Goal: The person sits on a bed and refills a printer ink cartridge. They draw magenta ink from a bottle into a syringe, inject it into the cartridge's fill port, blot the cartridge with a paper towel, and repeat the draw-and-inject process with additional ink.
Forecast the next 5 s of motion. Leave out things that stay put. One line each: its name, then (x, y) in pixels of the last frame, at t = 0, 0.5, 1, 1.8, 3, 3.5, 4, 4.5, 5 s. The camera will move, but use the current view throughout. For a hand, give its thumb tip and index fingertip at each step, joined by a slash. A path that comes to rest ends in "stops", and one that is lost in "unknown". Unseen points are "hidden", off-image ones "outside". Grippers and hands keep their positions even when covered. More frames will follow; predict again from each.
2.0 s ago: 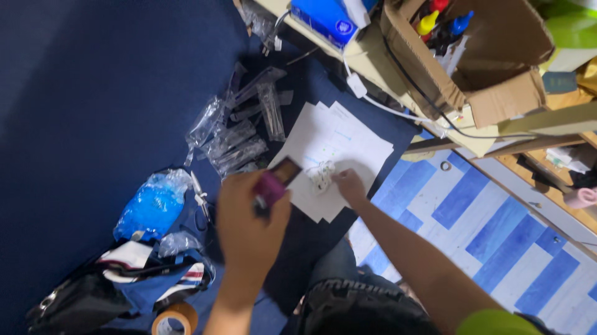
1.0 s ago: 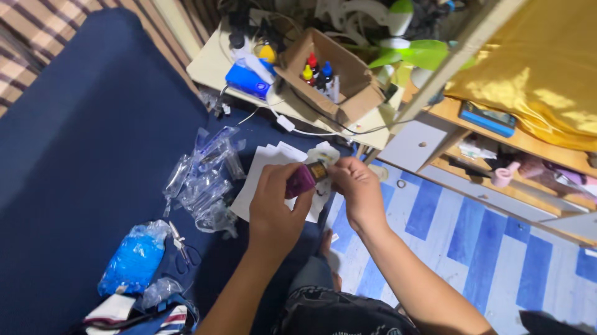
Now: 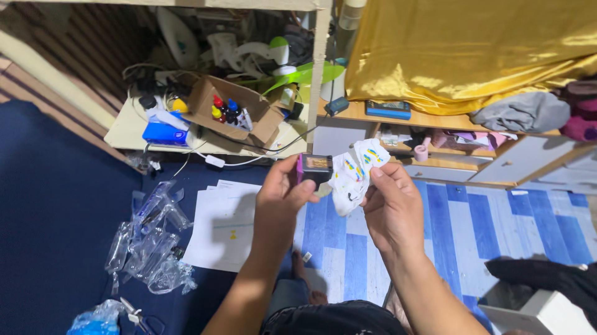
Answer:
black ink cartridge with magenta top: (314, 168) (318, 180) (284, 183) (307, 190) (308, 188) (306, 192) (283, 193) (311, 194) (304, 195)
ink-stained white paper towel: (356, 174) (349, 176) (340, 181) (335, 174) (318, 181) (320, 186) (317, 184) (319, 175) (320, 179)
left hand: (311, 183)/(307, 158) (312, 194)/(310, 166) (279, 186)/(288, 174) (308, 208)/(298, 179) (306, 200)/(300, 176) (303, 204)/(298, 179) (289, 205)/(273, 181) (307, 205)/(304, 179) (299, 208)/(297, 182)
right hand: (378, 169)/(374, 167) (369, 170)/(367, 173) (352, 176)/(349, 169) (334, 181)/(337, 169) (332, 177)/(326, 170) (334, 179)/(325, 172) (336, 176)/(328, 167) stops

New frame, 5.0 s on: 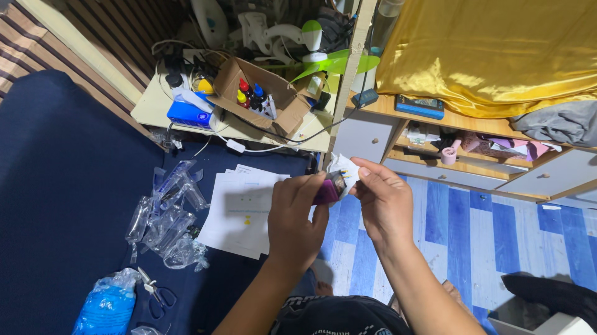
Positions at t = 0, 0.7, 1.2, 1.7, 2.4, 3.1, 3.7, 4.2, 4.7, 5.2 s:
black ink cartridge with magenta top: (328, 188) (329, 176) (356, 177) (339, 167) (361, 177) (343, 177) (341, 171) (351, 169) (338, 166) (356, 171)
ink-stained white paper towel: (343, 173) (353, 183) (379, 175) (381, 176) (380, 186) (380, 182) (378, 199) (378, 194) (372, 194) (371, 205)
left hand: (321, 201)/(322, 174) (311, 177)/(332, 175) (336, 176)/(355, 180) (334, 176)/(339, 163) (370, 191)/(351, 159) (340, 190)/(338, 172) (324, 173)/(342, 169) (353, 189)/(349, 145) (337, 181)/(337, 140) (346, 189)/(360, 147)
right hand: (363, 169)/(354, 162) (360, 187)/(364, 174) (385, 177)/(388, 158) (385, 169)/(395, 154) (390, 167)/(390, 164) (394, 165)/(390, 165) (382, 179)/(388, 170) (377, 183)/(383, 169) (378, 182)/(380, 170) (377, 186)/(379, 177)

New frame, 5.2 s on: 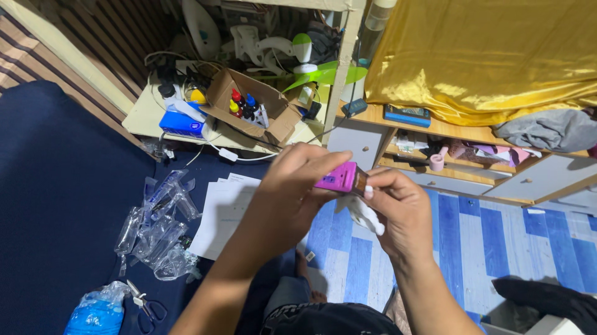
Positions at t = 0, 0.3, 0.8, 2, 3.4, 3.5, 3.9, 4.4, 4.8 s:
black ink cartridge with magenta top: (342, 178) (338, 174) (325, 173) (347, 175) (347, 185) (343, 184) (327, 172) (305, 156) (255, 184)
ink-stained white paper towel: (361, 210) (362, 208) (367, 207) (380, 189) (374, 204) (374, 204) (373, 200) (373, 190) (354, 189)
left hand: (334, 195)/(345, 155) (334, 187)/(342, 149) (304, 174)/(332, 168) (350, 193)/(341, 150) (340, 197)/(349, 162) (341, 196)/(346, 163) (309, 179)/(327, 164) (311, 175)/(298, 143) (265, 189)/(258, 171)
right hand: (367, 192)/(369, 183) (369, 192)/(371, 184) (373, 194)/(379, 180) (371, 187)/(391, 171) (373, 192)/(377, 182) (373, 192)/(377, 182) (375, 191)/(380, 181) (377, 179)/(378, 171) (357, 175)/(360, 170)

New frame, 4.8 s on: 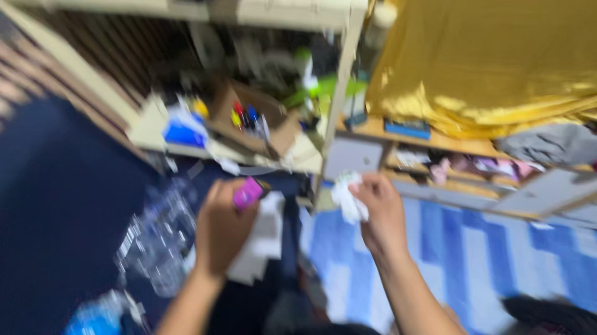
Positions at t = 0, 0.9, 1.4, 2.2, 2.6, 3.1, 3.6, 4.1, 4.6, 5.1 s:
black ink cartridge with magenta top: (250, 194) (320, 196) (322, 189) (311, 193) (300, 191) (306, 191) (329, 191) (322, 187) (323, 193) (309, 189)
ink-stained white paper towel: (350, 196) (348, 196) (348, 197) (346, 195) (343, 196) (350, 192) (356, 177) (351, 181) (346, 194) (340, 193)
left hand: (260, 198)/(253, 180) (313, 208)/(313, 179) (318, 205)/(315, 172) (304, 204)/(306, 174) (281, 192)/(303, 188) (285, 195)/(312, 187) (325, 209)/(316, 182) (329, 201)/(311, 174) (323, 206)/(314, 175) (316, 202)/(297, 174)
right hand: (352, 182)/(356, 177) (354, 182)/(355, 178) (354, 183)/(355, 179) (354, 181)/(356, 176) (355, 182)/(358, 175) (359, 183)/(352, 179) (350, 190)/(360, 161) (346, 189)/(349, 173) (354, 193)/(345, 180) (354, 192)/(346, 178)

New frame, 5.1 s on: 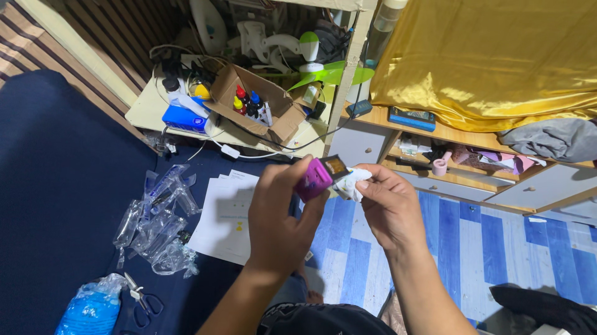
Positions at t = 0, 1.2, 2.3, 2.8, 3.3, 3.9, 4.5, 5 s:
black ink cartridge with magenta top: (321, 176) (201, 211) (107, 53) (88, 66) (170, 106) (195, 170) (236, 219) (237, 217)
ink-stained white paper towel: (351, 183) hidden hidden (209, 188) stops
black printer output tray: hidden (264, 4) outside hidden hidden hidden hidden hidden
left hand: (326, 190)/(310, 161) (214, 230)/(218, 223) (150, 99)/(161, 78) (128, 106)/(139, 92) (209, 150)/(202, 135) (226, 196)/(217, 189) (257, 234)/(246, 231) (261, 237)/(244, 231)
right hand: (361, 183)/(354, 169) (275, 148)/(271, 146) (208, 14)/outside outside (275, 122)/(267, 117) (299, 183)/(306, 189) (309, 174)/(290, 194) (303, 172)/(284, 186)

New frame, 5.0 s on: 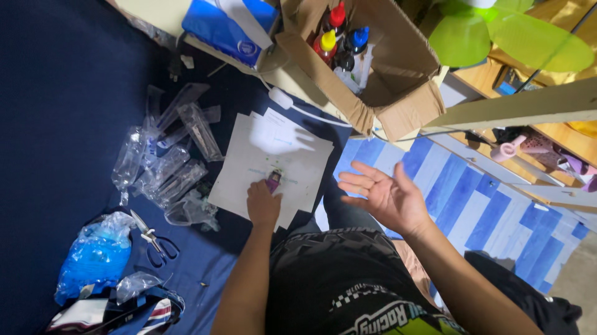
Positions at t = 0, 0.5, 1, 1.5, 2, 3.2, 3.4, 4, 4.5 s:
left hand: (282, 195)/(264, 182) (249, 155)/(241, 150) (262, 144)/(273, 136) (241, 125)/(318, 121) (284, 82)/(327, 73) (349, 24)/(353, 19) (347, 37)/(353, 34) (362, 96)/(363, 94) (378, 105)/(370, 100)
right hand: (399, 165)/(356, 168) (380, 182)/(373, 171) (376, 186)/(369, 176) (403, 168)/(370, 168) (416, 160)/(384, 151) (379, 150)/(387, 113) (366, 152)/(372, 116) (368, 145)/(371, 113) (390, 123)/(384, 108)

